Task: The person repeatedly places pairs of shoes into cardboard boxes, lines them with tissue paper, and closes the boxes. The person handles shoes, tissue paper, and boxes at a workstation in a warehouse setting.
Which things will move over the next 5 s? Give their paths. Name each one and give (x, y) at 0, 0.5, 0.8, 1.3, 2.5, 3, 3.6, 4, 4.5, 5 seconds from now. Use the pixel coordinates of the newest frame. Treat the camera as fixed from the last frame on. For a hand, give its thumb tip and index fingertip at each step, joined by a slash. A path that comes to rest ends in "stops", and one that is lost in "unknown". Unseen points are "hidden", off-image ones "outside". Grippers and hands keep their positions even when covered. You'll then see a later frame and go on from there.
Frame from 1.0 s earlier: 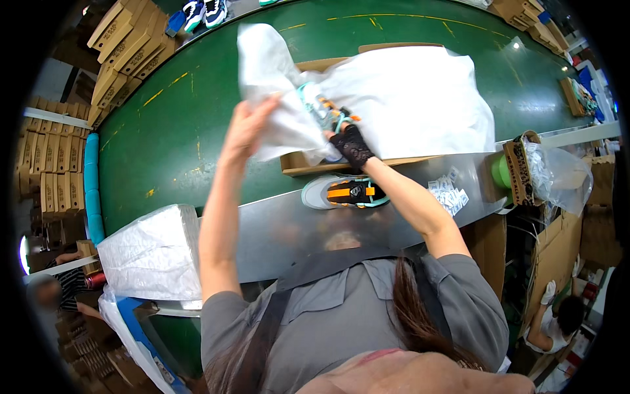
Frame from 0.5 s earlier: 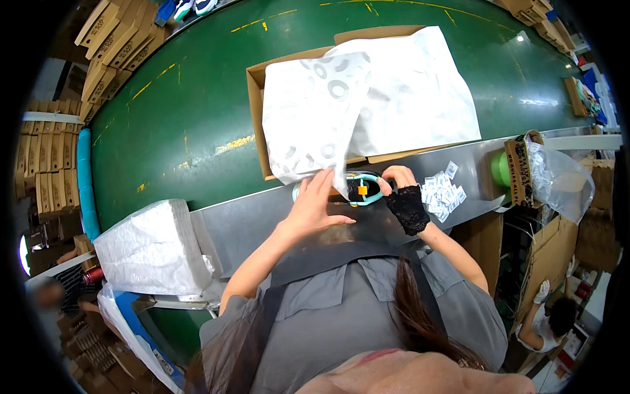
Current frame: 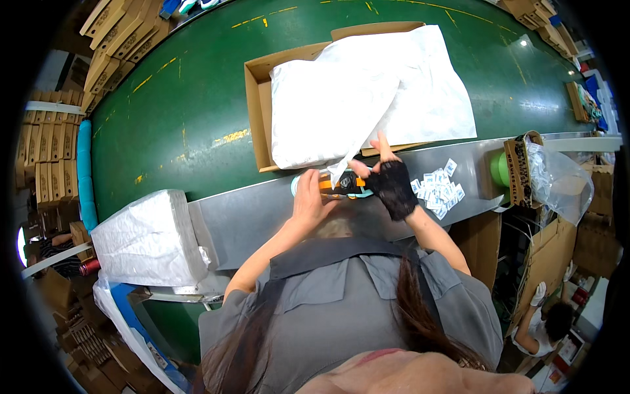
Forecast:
gray, teal and orange sneaker: (337, 184) (324, 206) (225, 194) (203, 94) hidden hidden hidden hidden hidden hidden
brown cardboard shoebox: (352, 98) (352, 98) (352, 98) (352, 98) (299, 106) (276, 124) hidden hidden hidden hidden
white tissue paper: (359, 98) (345, 94) (327, 99) (324, 98) hidden hidden hidden hidden hidden hidden
clear plastic bag of desiccant packets: (558, 180) (558, 180) (558, 180) (558, 180) (558, 180) (558, 180) (558, 180) (550, 178) (534, 178) (543, 176)
left hand: (339, 201)/(323, 169) (313, 229)/(302, 206) (242, 224)/(231, 198) (214, 112)/(213, 113) (251, 116)/(252, 113) (219, 141)/(238, 133) (198, 226)/(200, 221) (258, 205)/(256, 197) (298, 218)/(294, 216) (306, 204)/(302, 202)
right hand: (355, 166)/(380, 134) (352, 92)/(366, 78) (277, 131)/(290, 117) (321, 194)/(315, 181) (336, 145)/(324, 129) (331, 159)/(314, 143) (544, 177)/(544, 165) (550, 176)/(547, 175) (526, 174)/(524, 174) (560, 167)/(559, 161)

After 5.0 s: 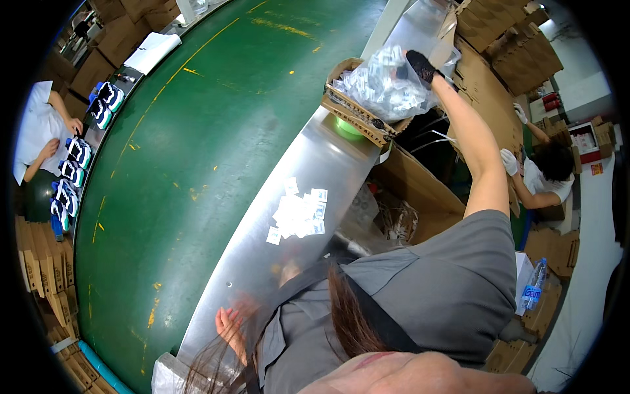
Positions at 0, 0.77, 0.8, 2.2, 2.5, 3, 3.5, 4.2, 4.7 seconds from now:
clear plastic bag of desiccant packets: (392, 85) (399, 91) (399, 91) (399, 91) (399, 91) (395, 67) (391, 73) (389, 78) (389, 78)
handful of white desiccant packets: hidden (471, 45) (461, 47) (331, 158) stops
left hand: (222, 311)/(223, 308) (226, 281)/(222, 276) (229, 276)/(224, 270) (320, 178)/(315, 155) (315, 179)/(301, 152) (249, 235)/(232, 222) (236, 268)/(226, 262) (239, 265)/(228, 263) (239, 264)/(231, 261)
right hand: (399, 58)/(395, 54) (459, 61)/(457, 50) (451, 68)/(448, 56) (325, 174)/(344, 153) (368, 146)/(409, 132) (414, 60)/(412, 57) (415, 72)/(414, 68) (388, 111)/(392, 113) (403, 132)/(399, 131)

